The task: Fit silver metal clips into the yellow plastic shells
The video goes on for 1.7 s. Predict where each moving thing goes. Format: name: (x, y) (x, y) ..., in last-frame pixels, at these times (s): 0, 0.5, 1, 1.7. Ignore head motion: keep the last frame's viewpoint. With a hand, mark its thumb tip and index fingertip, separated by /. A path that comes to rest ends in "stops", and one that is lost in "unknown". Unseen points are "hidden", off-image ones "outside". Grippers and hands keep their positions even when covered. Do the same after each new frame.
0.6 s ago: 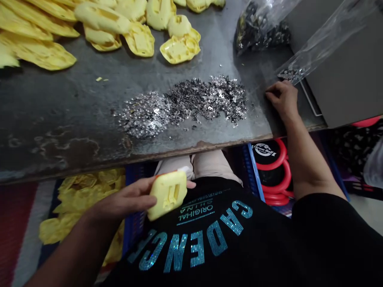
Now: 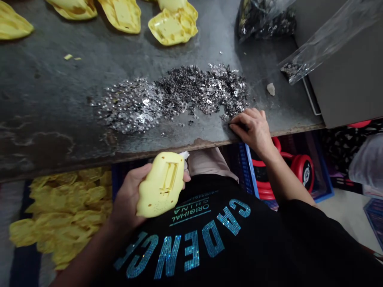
yellow plastic shell with speaker holes: (162, 184) (167, 180) (180, 179) (180, 194)
orange tool with white tip: (184, 155) (186, 147) (196, 147) hidden
silver metal clip: hidden (225, 130) (217, 137) (190, 158)
left hand: (161, 163)/(182, 167) (150, 157)/(183, 158) (169, 149)/(201, 157) (170, 158)/(206, 169)
right hand: (231, 123)/(232, 125) (228, 131)/(228, 132) (219, 141)/(219, 142) (198, 169)/(189, 168)

